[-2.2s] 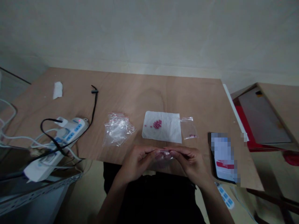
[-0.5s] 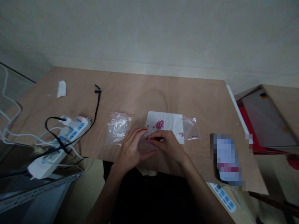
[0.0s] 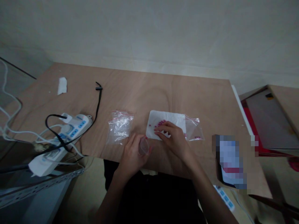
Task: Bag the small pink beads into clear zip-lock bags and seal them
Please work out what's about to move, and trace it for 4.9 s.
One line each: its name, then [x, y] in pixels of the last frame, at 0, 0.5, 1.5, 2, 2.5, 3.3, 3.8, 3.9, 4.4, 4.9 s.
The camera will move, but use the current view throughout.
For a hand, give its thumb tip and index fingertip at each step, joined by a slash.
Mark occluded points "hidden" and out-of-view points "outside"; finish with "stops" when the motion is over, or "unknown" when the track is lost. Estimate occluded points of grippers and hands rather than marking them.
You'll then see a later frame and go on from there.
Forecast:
clear zip-lock bag: [144, 147] [137, 147] [146, 143] [147, 143] [154, 148] [162, 145] [163, 148] [163, 149] [169, 150] [191, 139]
left hand: [149, 146]/[147, 141] [144, 145]/[142, 140] [154, 142]/[148, 137] [156, 143]/[150, 136] unknown
right hand: [154, 133]/[151, 132] [149, 124]/[148, 125] [166, 128]/[162, 127] [160, 134]/[158, 133] [162, 146]/[159, 147] [167, 141]/[167, 141] [163, 146]/[162, 145] [162, 147]/[162, 146] [172, 145]/[164, 147] [196, 125]/[199, 119]

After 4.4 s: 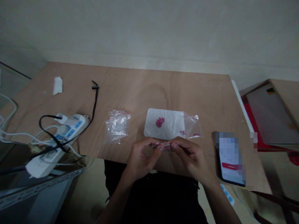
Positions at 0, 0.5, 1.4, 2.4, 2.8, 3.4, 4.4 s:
clear zip-lock bag: [166, 149] [189, 137] [186, 126] stops
clear zip-lock bag: hidden hidden [126, 120] [137, 132] [139, 148] [152, 155] [140, 149]
left hand: [163, 146]/[165, 147] [137, 128]/[127, 120] [135, 121]/[120, 113] [135, 131]/[136, 127] [142, 133]/[143, 133] [161, 167]/[155, 141] [148, 150]/[145, 145]
right hand: [169, 144]/[162, 146] [194, 123]/[197, 117] [178, 121]/[176, 116] [145, 131]/[140, 130] [149, 140]/[144, 141] [150, 158]/[153, 156] [164, 118]/[161, 121]

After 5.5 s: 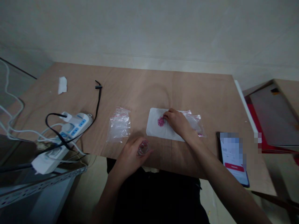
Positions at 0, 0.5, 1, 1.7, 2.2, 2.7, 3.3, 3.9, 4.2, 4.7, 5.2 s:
clear zip-lock bag: [143, 148] [151, 146] [157, 150] [162, 143] [163, 143] [162, 148] [169, 141] [191, 123] [196, 124] [200, 124] [199, 125]
left hand: [151, 150]/[148, 145] [153, 147]/[156, 139] unknown
right hand: [166, 116]/[164, 118] [153, 147]/[148, 146] [164, 154]/[162, 154] [170, 138]/[169, 140] [165, 139]/[164, 142] [165, 141]/[160, 141] [181, 135]/[175, 141] [200, 114]/[202, 110] [198, 118]/[205, 111] [181, 122]/[183, 114] [170, 124]/[166, 119]

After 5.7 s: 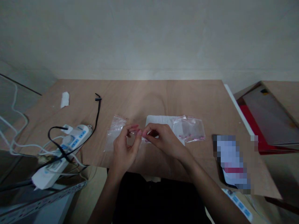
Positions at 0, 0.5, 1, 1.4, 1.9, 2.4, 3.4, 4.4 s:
clear zip-lock bag: [139, 135] [151, 151] [152, 152] [153, 148] [144, 149] [144, 148] [152, 143] [160, 147]
left hand: [139, 131]/[138, 127] [152, 136]/[150, 145] [152, 138]/[150, 141] [156, 156]/[156, 135] [154, 149]/[147, 143] [152, 149]/[147, 142] [160, 146]/[152, 133] [154, 143]/[153, 145]
right hand: [142, 135]/[141, 137] [156, 149]/[153, 148] [160, 154]/[158, 156] [155, 157]/[152, 159] [159, 127]/[157, 125] [162, 125]/[158, 126] [151, 143]/[146, 141] [167, 141]/[169, 134]

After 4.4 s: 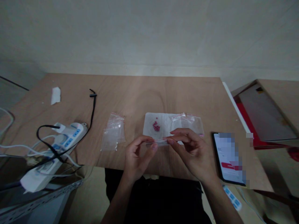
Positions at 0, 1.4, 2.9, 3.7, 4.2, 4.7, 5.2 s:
clear zip-lock bag: [161, 146] [165, 147] [193, 126] stops
clear zip-lock bag: hidden hidden [144, 136] [148, 150] [142, 151] [138, 151] [139, 149]
left hand: [154, 142]/[153, 143] [155, 142]/[152, 145] [148, 142]/[142, 124] [154, 152]/[148, 132] [152, 150]/[146, 142] [147, 150]/[142, 142] [149, 148]/[144, 141]
right hand: [168, 140]/[170, 133] [172, 137]/[167, 138] [149, 145]/[152, 136] [150, 155]/[150, 158] [158, 129]/[154, 127] [160, 124]/[156, 127] [163, 124]/[159, 127]

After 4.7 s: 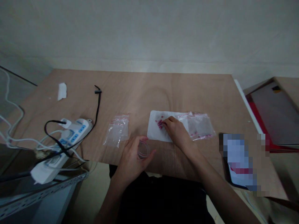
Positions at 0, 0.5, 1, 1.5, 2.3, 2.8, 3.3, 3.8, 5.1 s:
clear zip-lock bag: [143, 149] [144, 148] [150, 141] [153, 140] [159, 146] [163, 144] [162, 146] [162, 147] [199, 125]
left hand: [152, 149]/[148, 141] [154, 147]/[149, 139] [158, 141]/[154, 133] [161, 143]/[159, 133] [152, 138]/[152, 140] [155, 139]/[155, 141] [158, 140]/[157, 141] [162, 144]/[161, 143] [123, 129]/[110, 122]
right hand: [166, 123]/[161, 125] [168, 123]/[164, 125] [168, 123]/[166, 124] [157, 139]/[153, 140] [167, 142]/[163, 143] [170, 136]/[170, 141] [164, 139]/[164, 143] [164, 144]/[166, 146] [204, 119]/[206, 112]

